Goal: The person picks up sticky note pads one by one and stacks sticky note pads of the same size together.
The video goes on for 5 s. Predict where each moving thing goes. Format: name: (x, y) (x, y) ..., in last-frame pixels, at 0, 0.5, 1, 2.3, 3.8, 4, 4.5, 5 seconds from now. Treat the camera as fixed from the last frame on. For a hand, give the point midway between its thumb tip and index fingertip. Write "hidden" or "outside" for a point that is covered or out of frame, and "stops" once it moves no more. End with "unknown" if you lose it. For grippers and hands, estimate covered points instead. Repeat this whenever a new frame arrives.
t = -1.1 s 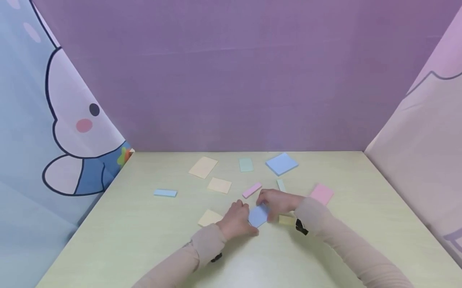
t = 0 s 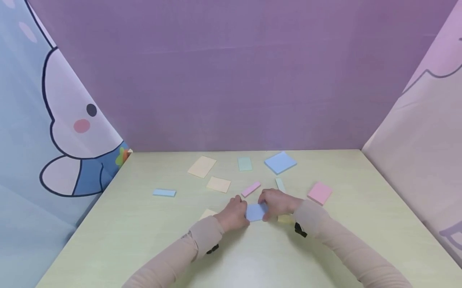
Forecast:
yellow rectangular sticky note pad: (209, 214) (209, 214) (209, 214) (209, 214) (218, 225) (219, 225) (221, 221) (216, 223)
left hand: (245, 218) (243, 214) (243, 213) (241, 212) (216, 227) (215, 228) (214, 227) (211, 225)

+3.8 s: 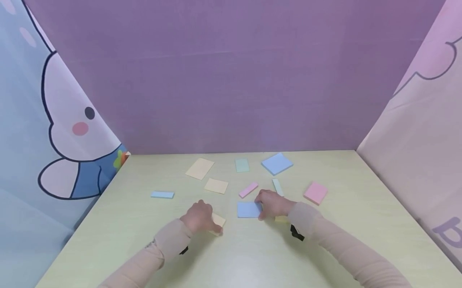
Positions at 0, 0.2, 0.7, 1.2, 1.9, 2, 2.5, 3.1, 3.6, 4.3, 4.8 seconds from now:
yellow rectangular sticky note pad: (215, 222) (216, 222) (218, 218) (213, 220) (212, 218) (212, 218) (212, 216) stops
left hand: (214, 227) (213, 229) (212, 228) (209, 226) (213, 222) (213, 223) (210, 225) (208, 220) (201, 219) (200, 222) (202, 223)

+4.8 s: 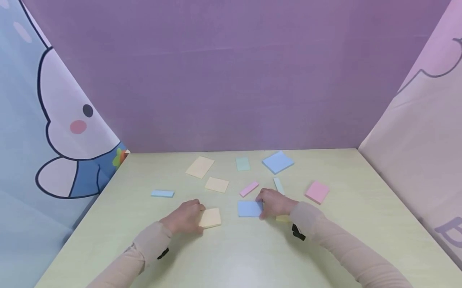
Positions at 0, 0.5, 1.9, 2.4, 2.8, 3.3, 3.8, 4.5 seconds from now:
blue rectangular sticky note pad: (250, 209) (251, 208) (251, 208) (251, 208) (255, 208) (259, 208) (261, 208) hidden
yellow rectangular sticky note pad: (209, 218) (209, 219) (225, 212) (233, 208) (239, 206) (245, 206) (248, 207) (251, 206)
left hand: (202, 223) (202, 223) (219, 215) (227, 210) (233, 209) (238, 209) (242, 209) (244, 209)

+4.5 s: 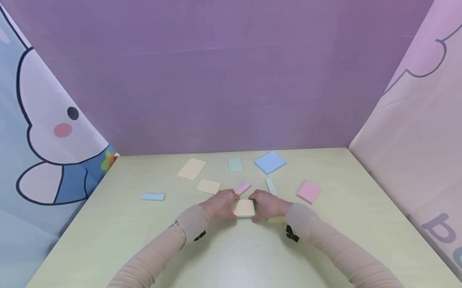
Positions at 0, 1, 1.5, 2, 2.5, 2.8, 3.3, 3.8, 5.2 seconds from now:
left hand: (236, 211) (237, 213) (236, 212) (235, 212) (235, 212) (235, 213) (235, 213) (228, 207) (204, 186)

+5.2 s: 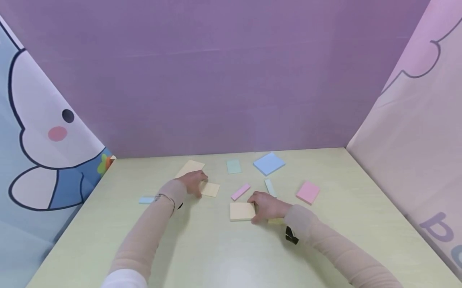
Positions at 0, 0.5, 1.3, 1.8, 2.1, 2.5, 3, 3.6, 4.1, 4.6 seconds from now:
pale orange rectangular sticky note pad: (209, 189) (208, 190) (209, 192) (209, 193) (211, 195) (213, 195) (216, 197) (223, 201) (228, 204) (237, 207)
left hand: (203, 188) (203, 190) (203, 194) (204, 197) (205, 198) (207, 198) (210, 202) (215, 206) (220, 209) (229, 211)

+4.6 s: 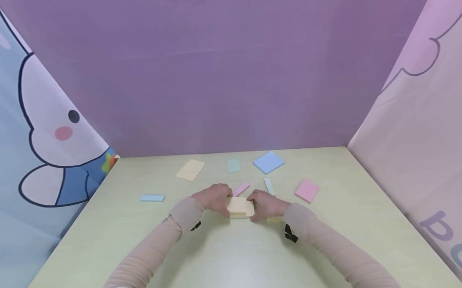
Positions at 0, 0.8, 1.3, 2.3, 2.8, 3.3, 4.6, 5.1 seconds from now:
left hand: (228, 208) (233, 210) (235, 210) (235, 212) (235, 213) (235, 213) (235, 197) (227, 169)

